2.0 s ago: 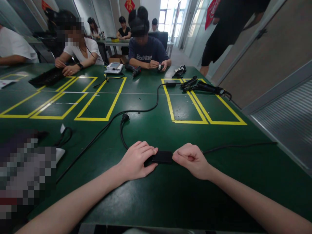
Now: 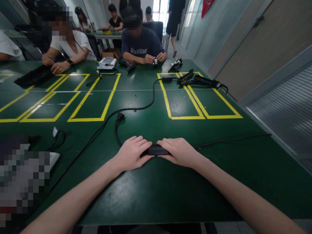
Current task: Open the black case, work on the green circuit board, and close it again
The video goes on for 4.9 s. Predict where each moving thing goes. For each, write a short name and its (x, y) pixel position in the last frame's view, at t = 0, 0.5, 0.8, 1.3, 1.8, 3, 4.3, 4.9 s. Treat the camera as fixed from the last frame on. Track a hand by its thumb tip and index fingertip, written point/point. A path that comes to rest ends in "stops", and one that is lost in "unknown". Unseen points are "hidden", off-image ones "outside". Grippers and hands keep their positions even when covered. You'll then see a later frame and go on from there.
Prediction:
black case base half: (157, 152) (156, 153) (158, 155) (160, 159) (228, 101) (218, 117) hidden (160, 168)
black case lid half: (157, 148) (156, 149) (157, 151) (160, 154) (234, 97) (223, 110) hidden (156, 141)
green circuit board with power cord: hidden hidden hidden hidden hidden (218, 114) hidden (161, 157)
left hand: (154, 154)/(152, 147) (155, 156)/(152, 146) (155, 159)/(153, 148) (156, 161)/(155, 149) (150, 154)/(158, 146) (152, 158)/(155, 155) (152, 158)/(155, 156) (153, 161)/(156, 147)
right hand: (157, 154)/(156, 147) (156, 156)/(156, 149) (159, 158)/(154, 150) (161, 166)/(161, 156) (231, 104)/(239, 107) (223, 113)/(224, 113) unknown

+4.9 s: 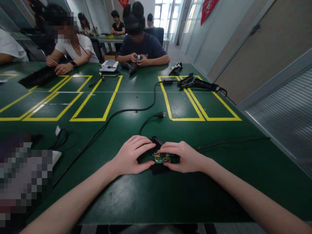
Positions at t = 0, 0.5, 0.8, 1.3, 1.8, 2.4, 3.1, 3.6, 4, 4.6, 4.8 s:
black case base half: (160, 169) (159, 169) (160, 169) (159, 168) (160, 165) (159, 161) (159, 159) (160, 159) (161, 158) (158, 158) (156, 158)
green circuit board with power cord: (162, 157) (159, 159) (158, 154) (158, 153) (158, 153) (156, 149) stops
left hand: (154, 161)/(157, 147) (154, 168)/(155, 150) (153, 168)/(157, 149) (151, 160)/(157, 147) (152, 157)/(154, 150) (147, 149)/(150, 143) (148, 147)/(150, 141) (147, 148)/(149, 138) (150, 155)/(148, 139) (148, 154)/(149, 139) (147, 153)/(149, 139)
right hand: (165, 163)/(156, 156) (161, 164)/(155, 157) (160, 158)/(155, 149) (160, 156)/(157, 149) (160, 157)/(156, 149) (160, 153)/(157, 145) (161, 152)/(157, 143) (164, 155)/(161, 139) (166, 153)/(162, 139) (161, 151)/(162, 138) (166, 147)/(163, 138)

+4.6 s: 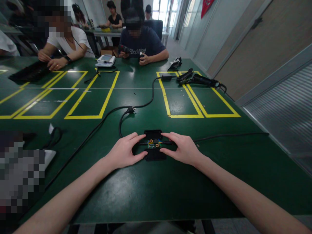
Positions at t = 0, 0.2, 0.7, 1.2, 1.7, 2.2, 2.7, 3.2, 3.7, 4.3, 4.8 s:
green circuit board with power cord: (154, 144) (154, 144) (154, 142) (153, 152) (154, 149) (154, 150) (154, 149) (155, 146) (155, 147) (157, 150) (157, 150)
left hand: (145, 152)/(146, 137) (145, 151)/(147, 136) (140, 144)/(142, 143) (139, 150)/(139, 151) (140, 149)/(141, 150) (141, 150)/(141, 152) (142, 150)/(141, 153) (143, 146)/(144, 148) (144, 147)/(149, 141) (145, 149)/(151, 142) (144, 149)/(151, 136)
right hand: (159, 148)/(160, 135) (164, 144)/(161, 135) (168, 142)/(167, 143) (166, 152)/(165, 152) (166, 145)/(165, 149) (164, 145)/(166, 151) (163, 145)/(166, 149) (165, 139)/(162, 135) (164, 140)/(158, 138) (164, 141)/(165, 137) (164, 141)/(161, 137)

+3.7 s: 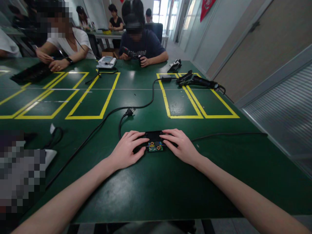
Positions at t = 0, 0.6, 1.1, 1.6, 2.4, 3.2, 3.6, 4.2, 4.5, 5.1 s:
black case lid half: (154, 136) (157, 139) (156, 139) (157, 142) (157, 145) (159, 149) (159, 150) (158, 151) (158, 151) (156, 150)
left hand: (144, 147)/(149, 141) (145, 149)/(151, 142) (145, 149)/(151, 136) (145, 150)/(152, 137) (145, 150)/(153, 143) (149, 155)/(152, 149) (149, 154)/(152, 148) (153, 156)/(153, 149) (156, 158)/(155, 148) (156, 155)/(150, 153)
right hand: (164, 141)/(158, 138) (164, 141)/(165, 137) (164, 141)/(161, 137) (164, 143)/(163, 143) (164, 147)/(164, 145) (161, 155)/(155, 146) (158, 158)/(153, 147) (158, 158)/(156, 150) (158, 159)/(156, 150) (162, 157)/(154, 146)

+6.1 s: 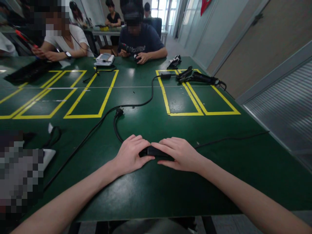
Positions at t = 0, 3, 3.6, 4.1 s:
black case base half: (156, 154) (223, 117) (221, 117) (205, 118)
black case lid half: (155, 150) (227, 110) (228, 111) (209, 112)
green circuit board with power cord: hidden (223, 114) (228, 112) (209, 116)
left hand: (157, 157)/(149, 150) (151, 156)/(158, 151) stops
right hand: (157, 160)/(151, 147) (232, 111)/(230, 112) (226, 110)/(233, 108) (200, 116)/(204, 114)

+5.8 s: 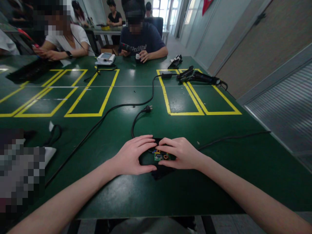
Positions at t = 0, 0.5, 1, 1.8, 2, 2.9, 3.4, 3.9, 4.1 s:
black case base half: (162, 171) (161, 169) (160, 168) (158, 160) (158, 158) (158, 154) stops
black case lid half: (158, 141) (158, 140) (159, 141) (157, 136) (156, 135) (156, 133) stops
green circuit board with power cord: (161, 155) (161, 153) (160, 153) (158, 147) (158, 146) (157, 143) (156, 142) (157, 139) (157, 142)
left hand: (156, 169)/(159, 146) (153, 160)/(157, 144) (154, 158)/(157, 145) (151, 152)/(154, 143) (150, 149)/(153, 142) (148, 148)/(148, 134) (148, 148)/(147, 135) (143, 141)/(143, 141) (143, 143)/(143, 143)
right hand: (157, 163)/(156, 151) (163, 161)/(158, 148) (167, 154)/(172, 154) (161, 155)/(159, 142) (161, 151)/(160, 142) (163, 149)/(161, 135) (165, 149)/(161, 135) (170, 139)/(171, 141) (171, 138)/(172, 143)

